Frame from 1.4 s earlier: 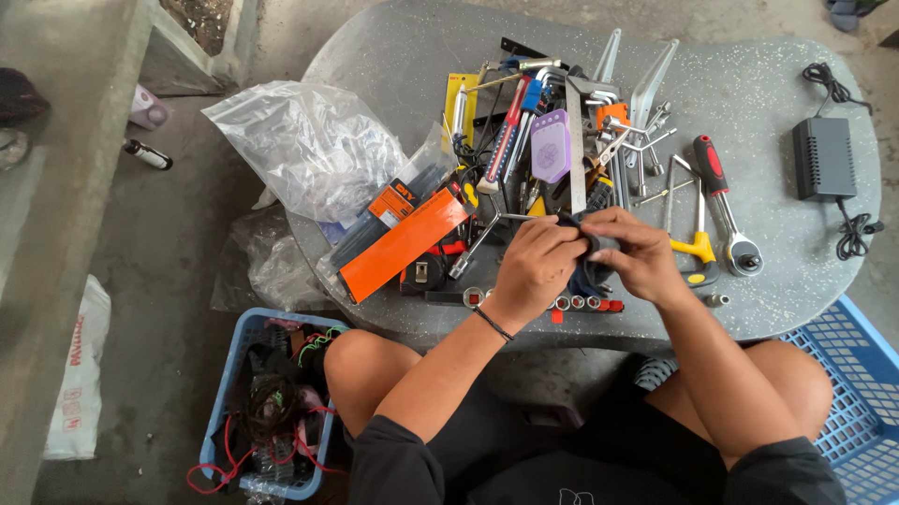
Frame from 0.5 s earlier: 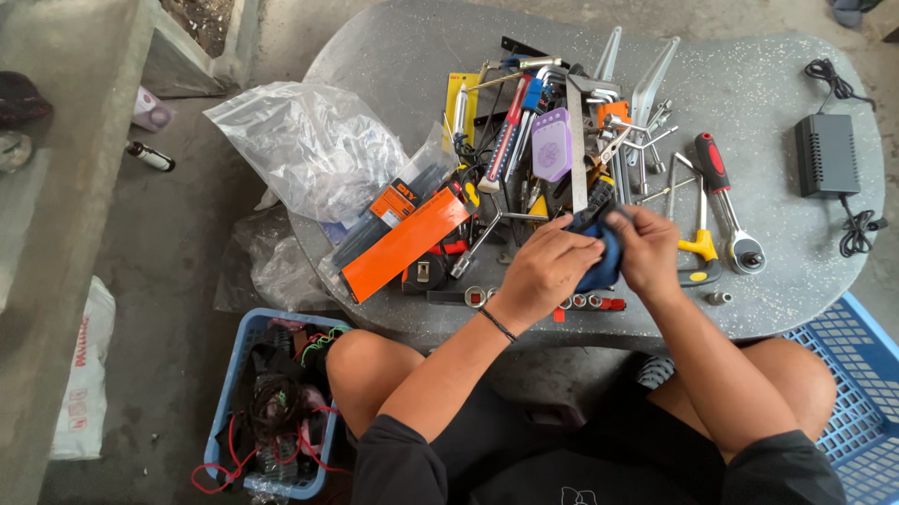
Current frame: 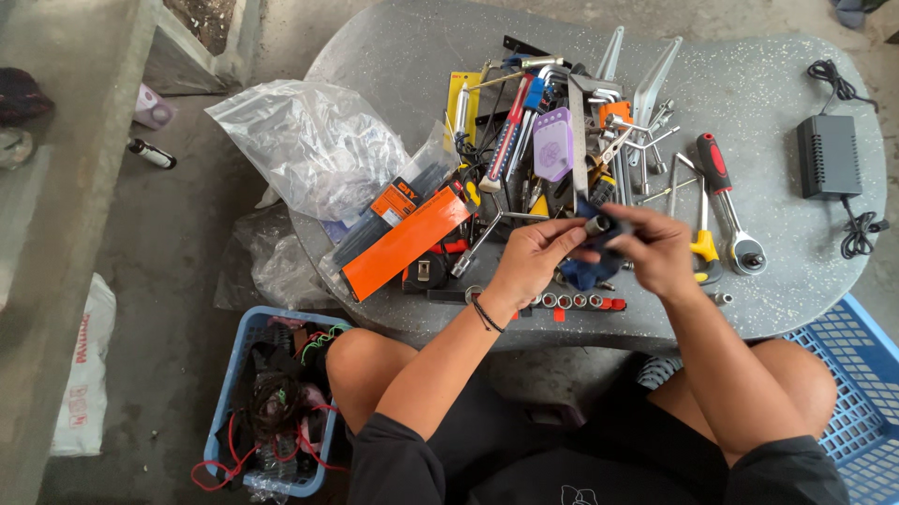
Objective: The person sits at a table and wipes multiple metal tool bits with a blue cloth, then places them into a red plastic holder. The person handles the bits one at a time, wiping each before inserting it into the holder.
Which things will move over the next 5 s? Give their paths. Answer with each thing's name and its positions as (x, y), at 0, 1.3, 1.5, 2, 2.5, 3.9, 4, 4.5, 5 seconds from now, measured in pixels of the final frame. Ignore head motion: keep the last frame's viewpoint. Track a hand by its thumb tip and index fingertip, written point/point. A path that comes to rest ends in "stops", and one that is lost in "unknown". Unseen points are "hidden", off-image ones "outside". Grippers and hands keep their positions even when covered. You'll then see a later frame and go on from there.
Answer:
blue and gray cloth: (597, 252) (589, 259) (592, 261) (615, 226) stops
chrome socket bit: (597, 224) (586, 231) (591, 233) (616, 275) (626, 295) (608, 301) (607, 305) (604, 304) (630, 291)
left hand: (580, 233)/(594, 221) (588, 245)/(588, 233) (589, 250)/(585, 228) (604, 282)/(609, 262) (599, 327)/(608, 242) (584, 317)/(580, 295) stops
right hand: (610, 237)/(612, 207) (617, 242)/(602, 230) (621, 229)/(615, 217) (624, 285)/(627, 254) (629, 308)/(626, 284) (609, 315)/(605, 290) (610, 319)/(603, 295) (607, 320)/(603, 298) (644, 275)/(626, 292)

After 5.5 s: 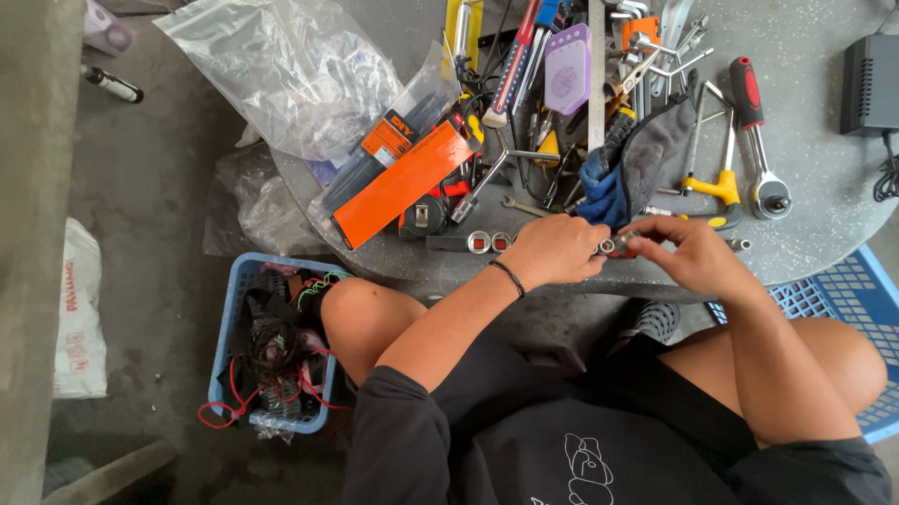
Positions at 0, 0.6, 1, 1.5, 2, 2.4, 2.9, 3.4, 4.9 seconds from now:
chrome socket bit: (740, 244) (740, 244) (740, 244) (740, 244) (740, 244) (755, 244) (653, 217) (601, 178) (612, 201)
left hand: (597, 259)/(593, 248) (595, 260)/(587, 245) (597, 258)/(589, 245) (598, 258)/(589, 246) (598, 273)/(591, 240) (618, 268)/(609, 216) (638, 235)/(641, 204) (595, 198)/(594, 167) (618, 221)/(618, 187)
right hand: (632, 245)/(625, 238) (621, 253)/(622, 237) (626, 256)/(617, 230) (619, 256)/(615, 235) (784, 236)/(803, 222) (744, 255)/(748, 241) (654, 229)/(654, 207) (640, 176)/(636, 159) (636, 221)/(639, 185)

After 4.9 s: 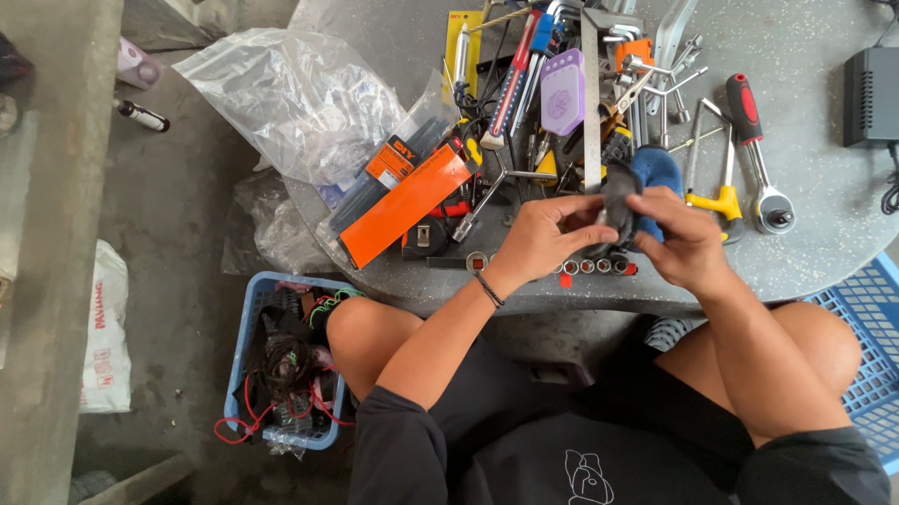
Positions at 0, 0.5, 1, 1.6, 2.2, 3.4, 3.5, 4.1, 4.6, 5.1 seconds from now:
left hand: (612, 238)/(612, 205) (612, 245)/(605, 182) (611, 228)/(604, 207) (607, 223)/(606, 211) (605, 229)/(604, 216) (617, 244)/(610, 236) (611, 245)/(611, 239) (611, 235)/(597, 221) (615, 242)/(601, 225) (610, 226)/(604, 251)
right hand: (632, 237)/(632, 202) (649, 229)/(642, 218) (674, 207)/(688, 183) (635, 222)/(642, 202) (646, 225)/(652, 233) (635, 246)/(630, 225) (632, 241)/(627, 230) (644, 233)/(628, 221) (638, 232)/(638, 220) (650, 238)/(635, 232)

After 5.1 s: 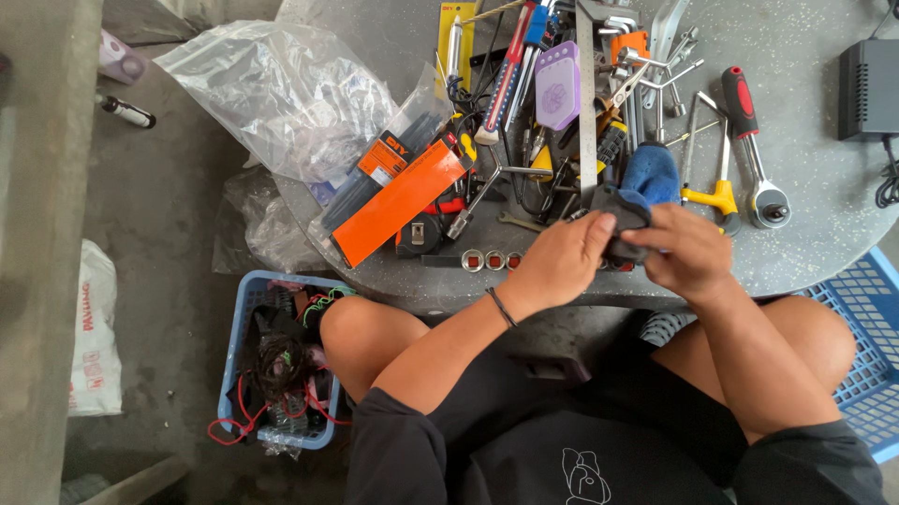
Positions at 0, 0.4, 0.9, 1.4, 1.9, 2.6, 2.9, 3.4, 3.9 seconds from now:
blue and gray cloth: (635, 199) (637, 207) (632, 199) (667, 182) (658, 181) stops
chrome socket bit: hidden hidden hidden (621, 224) (635, 250) (634, 261) stops
left hand: (607, 222)/(601, 247) (620, 238)/(607, 222) (611, 223)/(593, 238) (612, 239)/(610, 218) (626, 260)/(623, 241) (605, 273)/(590, 252) (606, 275)/(589, 254) (600, 283)/(589, 251) (483, 278)/(475, 206)
right hand: (647, 234)/(632, 228) (654, 202)/(650, 187) (626, 226)/(627, 214) (715, 161)/(711, 145) (637, 261)/(634, 230) (625, 273)/(625, 249) (624, 269)/(622, 243) (618, 277)/(617, 245) (617, 281)/(612, 241)

